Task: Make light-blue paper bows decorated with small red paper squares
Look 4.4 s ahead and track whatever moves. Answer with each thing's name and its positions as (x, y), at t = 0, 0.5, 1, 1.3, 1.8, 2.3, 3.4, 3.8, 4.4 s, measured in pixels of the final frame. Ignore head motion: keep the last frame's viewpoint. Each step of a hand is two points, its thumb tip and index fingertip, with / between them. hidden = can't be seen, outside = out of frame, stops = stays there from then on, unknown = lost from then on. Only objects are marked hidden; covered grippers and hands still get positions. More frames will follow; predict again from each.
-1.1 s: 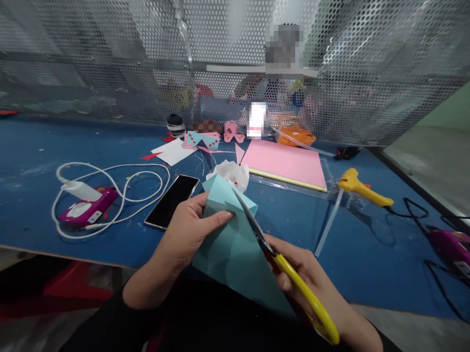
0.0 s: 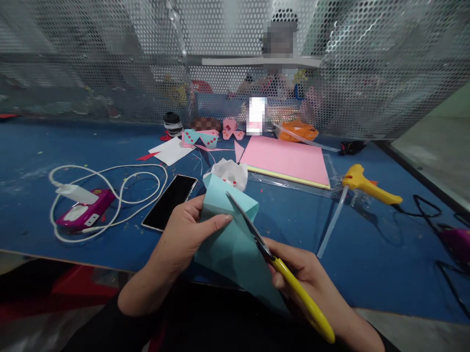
scissors with yellow and red handles: (270, 258) (270, 257) (269, 256) (269, 256) (268, 256) (268, 252) (267, 248) (284, 221) (279, 217)
large light-blue paper triangle: (234, 246) (228, 251) (231, 252) (233, 248) (232, 248) (233, 254) (231, 258) (230, 261) (151, 282)
left hand: (234, 215)/(230, 204) (231, 200)/(229, 192) (239, 212)/(236, 195) (239, 212)/(236, 196) (233, 201)/(234, 196) (240, 208)/(240, 201) (241, 210)/(239, 195) (232, 197)/(231, 193) (207, 185)/(198, 206)
right hand: (268, 278)/(247, 250) (267, 280)/(245, 251) (272, 287)/(245, 246) (263, 273)/(248, 257) (265, 277)/(247, 251) (270, 278)/(245, 244) (260, 261)/(247, 244) (275, 229)/(277, 209) (274, 224)/(275, 224)

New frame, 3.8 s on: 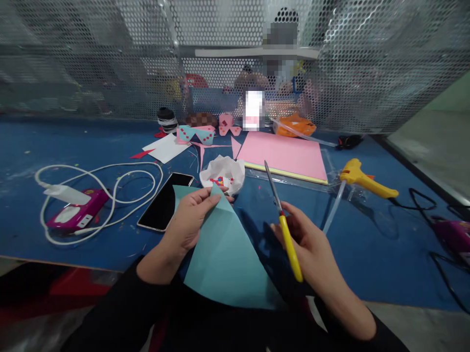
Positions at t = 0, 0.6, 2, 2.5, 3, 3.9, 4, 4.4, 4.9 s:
scissors with yellow and red handles: (282, 217) (277, 213) (277, 221) (277, 221) (276, 216) (291, 188) (292, 189) (295, 198) (295, 198)
large light-blue paper triangle: (228, 259) (147, 283) (143, 241) (144, 243) (145, 246) (223, 268) (227, 273) (239, 261) (213, 215)
small light-blue paper offcut: (185, 195) (185, 195) (265, 149) (260, 147) (266, 149) stops
left hand: (229, 195)/(228, 190) (203, 183)/(194, 205) (168, 177)/(158, 197) unknown
right hand: (273, 226)/(275, 206) (272, 220)/(273, 221) (280, 145)/(285, 141) (272, 151)/(274, 144) (286, 218)/(280, 205) (295, 206)/(293, 197) (282, 206)/(281, 199) (246, 234)/(251, 246) (271, 225)/(265, 220)

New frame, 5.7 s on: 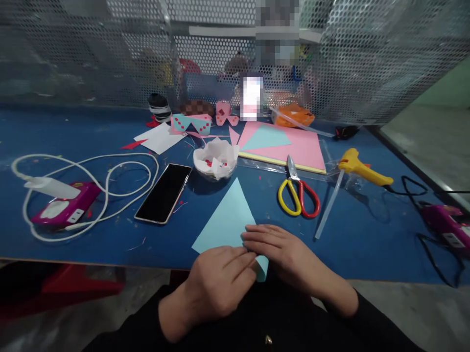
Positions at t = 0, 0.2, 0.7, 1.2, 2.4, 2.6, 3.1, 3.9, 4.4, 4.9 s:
large light-blue paper triangle: (231, 223) (236, 232) (235, 222) (232, 218) (232, 215) stops
left hand: (253, 270)/(259, 265) (229, 267)/(237, 254) (200, 248)/(204, 248) (193, 246)/(194, 248) (195, 244)/(195, 249) (194, 242)/(194, 249) (193, 240)/(193, 251) (194, 240)/(192, 249) (200, 245)/(217, 232) (198, 242)/(216, 232)
right hand: (269, 252)/(244, 245) (267, 256)/(255, 256) (262, 231)/(264, 240) (249, 213)/(264, 223) (246, 209)/(259, 216) (245, 208)/(257, 215) (244, 208)/(254, 211) (244, 206)/(252, 210) stops

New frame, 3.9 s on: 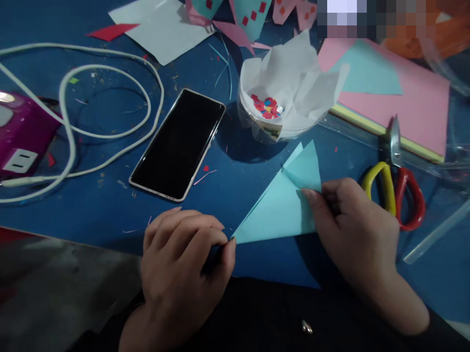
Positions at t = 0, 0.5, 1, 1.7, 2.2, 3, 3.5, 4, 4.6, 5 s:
large light-blue paper triangle: (287, 202) (288, 200) (287, 201) (283, 200) (283, 199) (295, 198) (291, 201) (293, 203) (300, 201) (401, 278)
left hand: (226, 231)/(224, 247) (236, 242)/(263, 226) (233, 237)/(261, 225) (227, 238)/(263, 225) (261, 261)/(268, 228) (261, 263)/(263, 230) (262, 266)/(268, 228) (254, 278)/(256, 240) (267, 252)/(277, 231) unknown
right hand: (307, 192)/(318, 199) (306, 189)/(318, 200) (305, 188)/(314, 196) (302, 186)/(314, 191) (302, 186)/(315, 181) (266, 312)/(263, 240) (295, 288)/(320, 220) (281, 297)/(288, 226) (303, 235)/(286, 220) (441, 314)/(344, 270)

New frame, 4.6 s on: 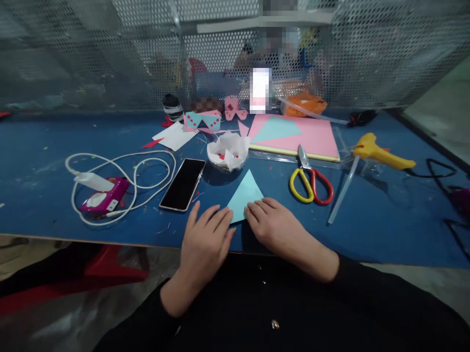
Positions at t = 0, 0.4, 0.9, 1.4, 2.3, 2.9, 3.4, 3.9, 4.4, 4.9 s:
large light-blue paper triangle: (245, 197) (252, 200) (261, 209) (270, 201) (225, 202) (265, 206) (268, 205) (279, 215) (275, 213) (278, 217)
left hand: (231, 226)/(235, 214) (237, 212)/(243, 213) (225, 198)/(222, 213) (199, 194)/(199, 207) (221, 175)/(219, 188) (234, 214)/(228, 231) (234, 214)/(236, 220) (218, 207)/(220, 221) (239, 223)/(231, 191) (242, 224)/(247, 203)
right hand: (254, 216)/(246, 212) (259, 205)/(250, 212) (289, 182)/(285, 180) (277, 187)/(308, 193) (307, 191)/(307, 202) (290, 187)/(298, 202) (284, 190)/(283, 190) (290, 177)/(285, 186) (277, 172)/(279, 185) (274, 177)/(268, 184)

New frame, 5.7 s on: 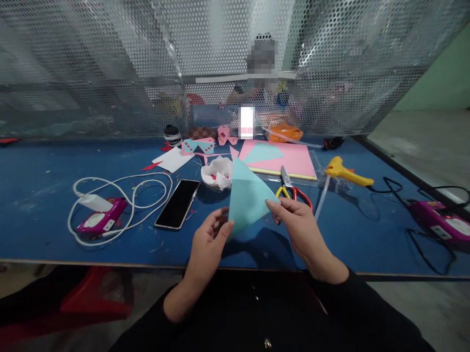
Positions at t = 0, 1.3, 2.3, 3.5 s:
large light-blue paper triangle: (247, 197) (248, 197) (237, 205) (240, 214)
left hand: (232, 219)/(233, 215) (241, 220)/(233, 224) (241, 221)/(240, 222) (230, 249)/(237, 222)
right hand: (266, 201)/(277, 220) (268, 202)/(283, 220) (254, 213)/(247, 210) (251, 237)/(241, 222)

